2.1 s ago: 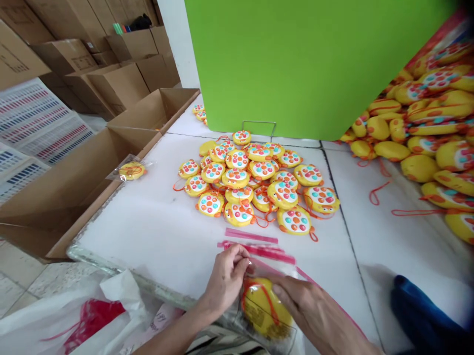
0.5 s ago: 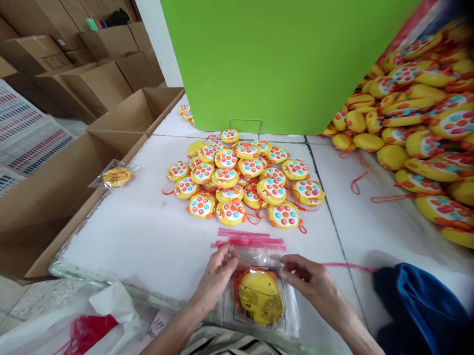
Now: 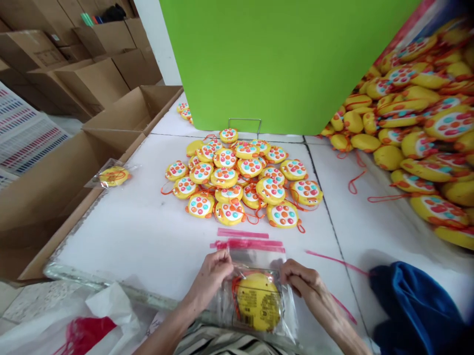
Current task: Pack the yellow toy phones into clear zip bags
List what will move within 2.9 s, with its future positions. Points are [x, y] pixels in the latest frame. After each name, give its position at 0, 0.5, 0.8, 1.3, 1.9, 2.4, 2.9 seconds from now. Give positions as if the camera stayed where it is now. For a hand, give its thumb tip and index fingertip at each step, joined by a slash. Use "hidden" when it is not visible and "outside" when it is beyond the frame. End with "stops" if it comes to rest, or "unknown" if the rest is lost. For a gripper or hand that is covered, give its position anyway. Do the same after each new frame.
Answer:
yellow toy phone: [257, 301] [154, 204] [98, 152] hidden hidden hidden hidden
yellow toy phone: [270, 191] [270, 191] [279, 191] [273, 236] [272, 241] [267, 254] [266, 255]
clear plastic bag: [257, 298] [155, 203] [99, 151] hidden hidden hidden hidden
right hand: [289, 278]/[286, 288] [278, 206]/[275, 185] [278, 199]/[276, 184] [280, 233]/[276, 224] [279, 246]/[279, 231] [275, 258]/[275, 243] [278, 268]/[279, 249]

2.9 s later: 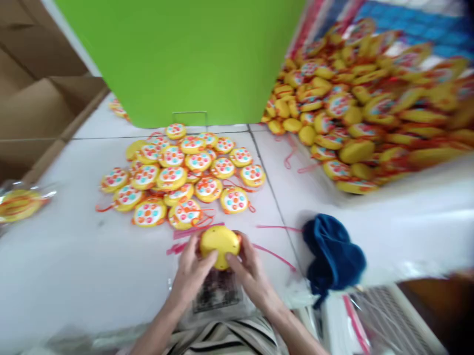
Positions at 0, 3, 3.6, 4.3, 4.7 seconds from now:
yellow toy phone: [220, 246] [211, 254] [211, 256] [211, 255] [229, 234]
wooden-handled knife: hidden [245, 270] [244, 270] [306, 241] [309, 243]
left hand: [217, 248]/[211, 232] [201, 248]/[197, 237] [201, 250]/[195, 239] [200, 245]/[202, 240] [207, 251]/[213, 249]
right hand: [229, 254]/[231, 235] [226, 259]/[227, 269] [225, 259]/[227, 271] [292, 226]/[293, 230] [232, 232]/[232, 226]

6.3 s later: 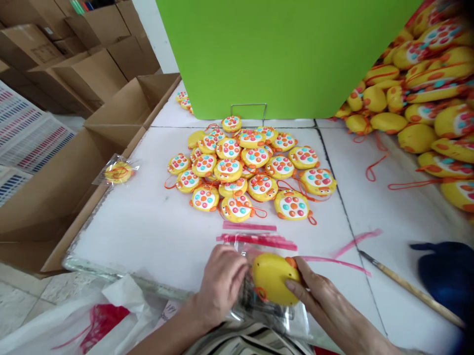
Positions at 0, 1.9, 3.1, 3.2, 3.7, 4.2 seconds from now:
yellow toy phone: [276, 278] [261, 289] [64, 168] [56, 164] hidden hidden
yellow toy phone: [292, 205] [292, 205] [292, 205] [292, 205] [304, 251] [296, 301]
clear plastic bag: [263, 288] [260, 285] [53, 171] [44, 165] hidden hidden
pink peel-off strip: hidden [330, 279] [348, 283] stops
left hand: [244, 264]/[251, 265] [244, 254]/[248, 261] unknown
right hand: [306, 293]/[284, 281] [337, 269]/[330, 267] [284, 215]/[284, 193] [284, 216]/[284, 193] [316, 252]/[299, 235] [307, 301]/[299, 277]

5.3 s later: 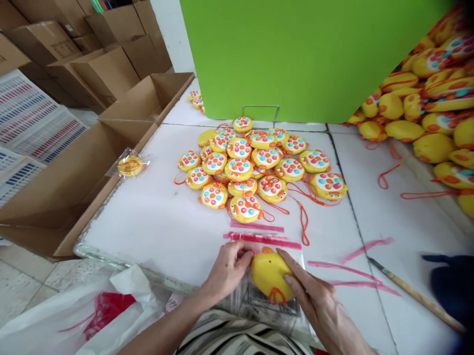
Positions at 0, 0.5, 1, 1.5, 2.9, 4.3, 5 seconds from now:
yellow toy phone: [272, 276] [267, 300] [269, 300] [272, 297] [106, 146] hidden hidden
yellow toy phone: [328, 185] [328, 185] [328, 185] [328, 185] [328, 185] [292, 270] [287, 256]
clear plastic bag: [268, 287] [266, 296] [269, 295] [271, 290] [104, 146] hidden hidden
left hand: [252, 251]/[254, 255] [257, 255]/[261, 256] [257, 258]/[265, 265] [253, 255]/[254, 258] [190, 237]/[191, 224] [271, 274]/[273, 244] [266, 258]/[266, 241]
right hand: [288, 276]/[277, 250] [270, 260]/[262, 256] [278, 248]/[276, 252] [383, 283]/[374, 271] [315, 193]/[318, 172] [297, 281]/[294, 265] [301, 252]/[296, 245]

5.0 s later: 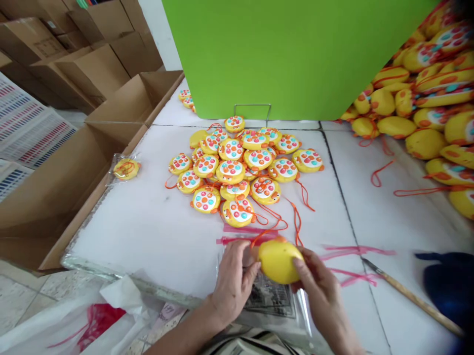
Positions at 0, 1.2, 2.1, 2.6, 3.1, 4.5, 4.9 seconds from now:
yellow toy phone: [281, 261] [274, 261] [267, 307] [266, 307] [269, 305] [43, 124] hidden
yellow toy phone: [307, 160] [307, 160] [307, 160] [307, 160] [307, 160] [307, 160] [325, 158]
clear plastic bag: [268, 291] [270, 297] [265, 303] [264, 305] [266, 298] [35, 119] hidden
pink peel-off strip: hidden hidden hidden hidden [347, 231] [287, 216] [287, 216]
left hand: [260, 264]/[260, 246] [270, 282]/[271, 283] [254, 252]/[255, 257] [255, 261]/[265, 267] [244, 257]/[246, 258] [192, 246]/[196, 237] [262, 263]/[269, 255]
right hand: [295, 257]/[290, 249] [284, 271]/[277, 245] [269, 267]/[268, 267] [267, 253]/[266, 259] [374, 284]/[367, 271] [321, 184]/[324, 160] [317, 162]/[314, 155]

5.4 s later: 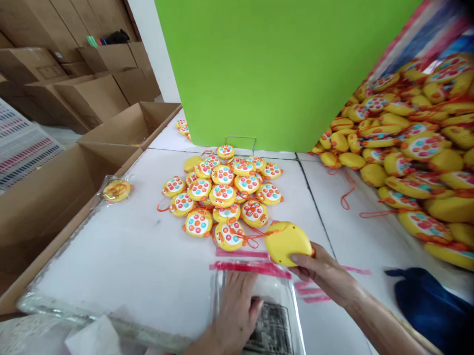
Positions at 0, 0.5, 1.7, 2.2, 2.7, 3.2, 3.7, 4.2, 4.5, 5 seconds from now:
yellow toy phone: [288, 244] [272, 282] [254, 299] [259, 302] [265, 304] [270, 307] [271, 305] [273, 307] [271, 308] [274, 312]
clear plastic bag: [264, 318] [264, 318] outside outside outside [264, 343] stops
wooden-handled knife: [404, 325] [404, 325] outside outside outside outside outside outside outside outside
left hand: [255, 299]/[260, 278] [267, 266]/[267, 259] [248, 282]/[250, 275] unknown
right hand: [289, 254]/[288, 252] [312, 286]/[307, 271] [310, 342]/[307, 311] outside/[305, 345] outside outside/[289, 347] [291, 336]/[286, 341] [293, 329]/[292, 338] [283, 312]/[280, 311] [281, 308]/[276, 308]

